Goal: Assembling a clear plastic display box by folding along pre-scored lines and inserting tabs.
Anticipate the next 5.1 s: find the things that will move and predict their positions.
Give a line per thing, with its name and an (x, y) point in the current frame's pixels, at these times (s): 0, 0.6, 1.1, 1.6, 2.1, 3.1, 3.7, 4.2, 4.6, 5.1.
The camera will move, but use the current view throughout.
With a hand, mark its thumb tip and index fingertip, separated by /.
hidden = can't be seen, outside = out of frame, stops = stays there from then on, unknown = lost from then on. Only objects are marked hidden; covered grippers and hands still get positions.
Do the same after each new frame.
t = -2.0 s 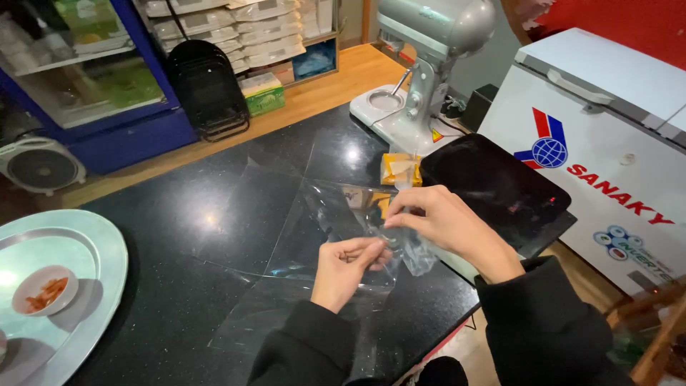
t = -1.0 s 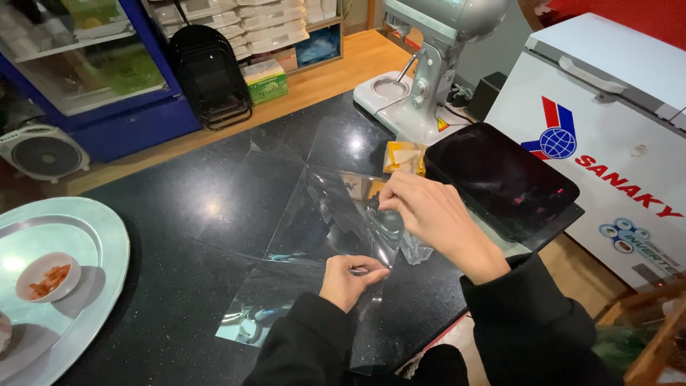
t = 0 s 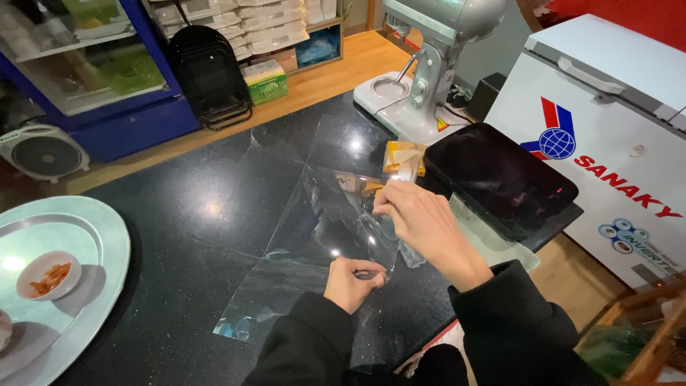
thin translucent protective film: (405, 231) (403, 231) (406, 230) (401, 207) (401, 213) (392, 242) (392, 248) (394, 259) (415, 246) (425, 238)
left hand: (387, 279)/(386, 272) (385, 279)/(387, 274) (374, 282)/(377, 276) (395, 319)/(383, 324) (382, 308)/(373, 311) (385, 286)/(376, 300) (363, 256)/(335, 224) (359, 262)/(367, 271) (321, 254)/(336, 253) (221, 239)/(233, 239)
right hand: (376, 206)/(387, 216) (375, 208)/(385, 217) (375, 208)/(385, 217) (357, 239)/(364, 244) (367, 252)/(362, 257) (387, 278)/(381, 283) (394, 267)/(390, 275) (400, 261)/(393, 262) (433, 246)/(440, 238) (432, 222)/(441, 231)

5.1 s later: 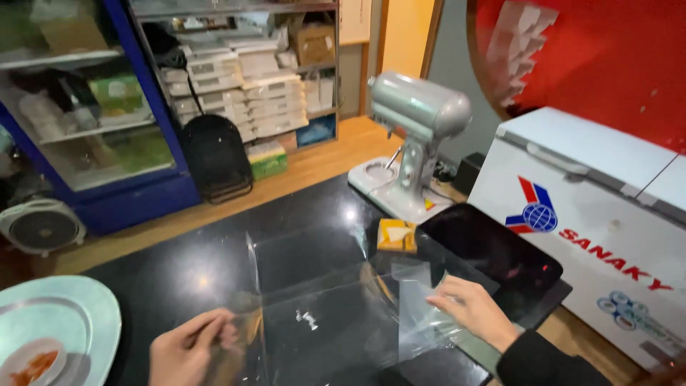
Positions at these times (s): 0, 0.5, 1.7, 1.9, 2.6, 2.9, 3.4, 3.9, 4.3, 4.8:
clear plastic folding box sheet: (322, 316) (327, 313) (298, 345) (294, 347) stops
thin translucent protective film: (423, 316) (439, 292) (478, 291) (496, 284) (398, 300) (418, 297) (417, 266) hidden hidden hidden
left hand: (221, 320)/(233, 319) (201, 314)/(209, 303) (361, 348)/(348, 362) (364, 355)/(342, 376) (349, 360)/(346, 362) (371, 346)/(370, 312) (420, 271)/(412, 235) (509, 291)/(495, 253) (553, 285)/(557, 261) outside
right hand: (428, 299)/(438, 308) (459, 267)/(438, 277) (494, 233)/(503, 241) (514, 225)/(524, 235) (405, 270)/(398, 269) (423, 261)/(417, 257) (440, 284)/(429, 269) (520, 312)/(509, 301) (587, 346)/(574, 338) outside

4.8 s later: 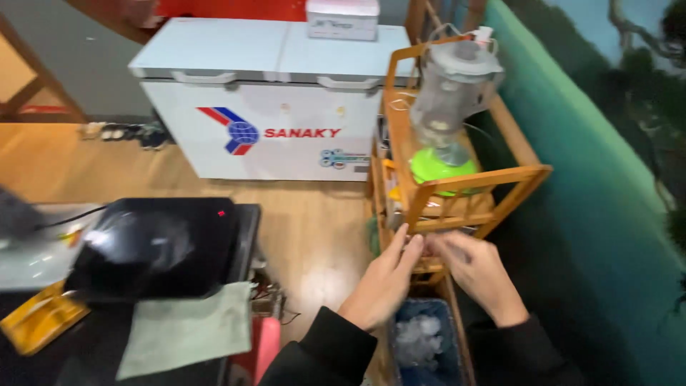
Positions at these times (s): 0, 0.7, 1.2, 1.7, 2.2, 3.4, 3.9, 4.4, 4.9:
left hand: (420, 239)/(407, 226) (168, 270)/(194, 250) outside outside outside outside outside outside outside
right hand: (431, 247)/(430, 255) (315, 241)/(309, 242) (212, 370)/outside outside outside outside outside outside outside

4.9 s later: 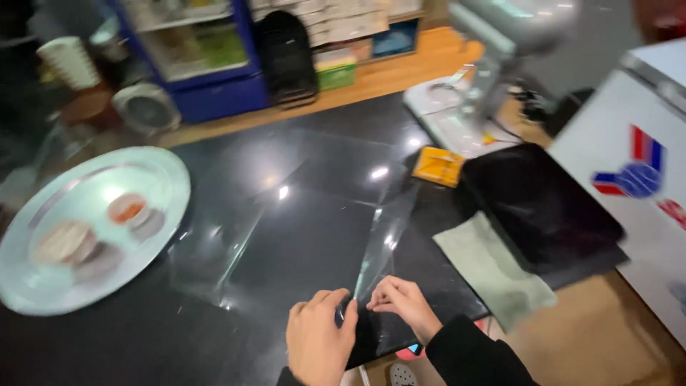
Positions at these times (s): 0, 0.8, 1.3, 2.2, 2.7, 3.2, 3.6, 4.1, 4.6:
clear plastic folding box sheet: (300, 231) (560, 261) (560, 261) (295, 248) (294, 236) stops
left hand: (353, 305)/(348, 297) outside (523, 359)/(534, 356) (354, 324)/(330, 357) (350, 275)/(335, 272) (343, 276)/(348, 291) (344, 277)/(353, 277) (337, 265)/(346, 261) (338, 260)/(345, 253)
right hand: (381, 285)/(379, 302) outside outside (383, 284)/(372, 268) (355, 307)/(352, 276) (324, 323)/(351, 282) (360, 332)/(362, 311) (375, 341)/(377, 318) (380, 346)/(381, 323)

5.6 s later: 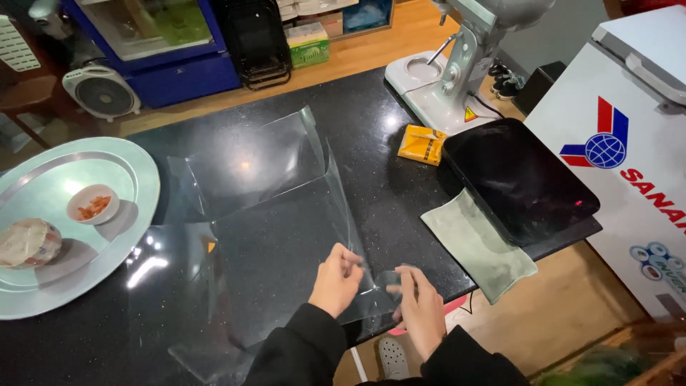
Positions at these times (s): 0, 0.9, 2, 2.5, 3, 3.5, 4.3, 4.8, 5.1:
clear plastic folding box sheet: (273, 252) (290, 261) stops
left hand: (353, 267)/(355, 265) (371, 291)/(379, 279) (381, 284)/(375, 268) (376, 286)/(368, 269) (378, 282)/(376, 262) (371, 288)/(379, 269) (369, 287)/(371, 267) (392, 284)/(371, 276) (408, 303)/(390, 306)
right hand: (405, 273)/(393, 270) (396, 271)/(383, 276) (385, 272)/(379, 274) (378, 276)/(380, 271) (379, 273)/(371, 272) (383, 266)/(374, 269) (373, 273)/(374, 274) (388, 268)/(384, 263) (408, 232)/(401, 228)

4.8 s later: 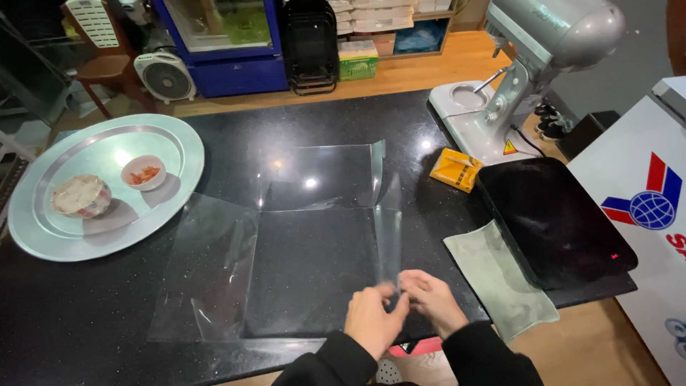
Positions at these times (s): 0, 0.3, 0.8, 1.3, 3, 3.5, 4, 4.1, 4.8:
clear plastic folding box sheet: (309, 263) (309, 260) (304, 258) (312, 257) (315, 231) (317, 245) (321, 246) (315, 244) (324, 243)
left hand: (404, 298)/(385, 287) (418, 321)/(399, 320) (277, 329)/(264, 308) (308, 326)/(324, 325) (210, 284)/(206, 272) unknown
right hand: (403, 283)/(399, 278) (429, 251)/(423, 245) (442, 238)/(431, 239) (446, 274)/(431, 276) (440, 204)/(428, 184) (409, 167)/(395, 163) (392, 162)/(376, 158) (387, 161)/(384, 143) (404, 317)/(398, 320)

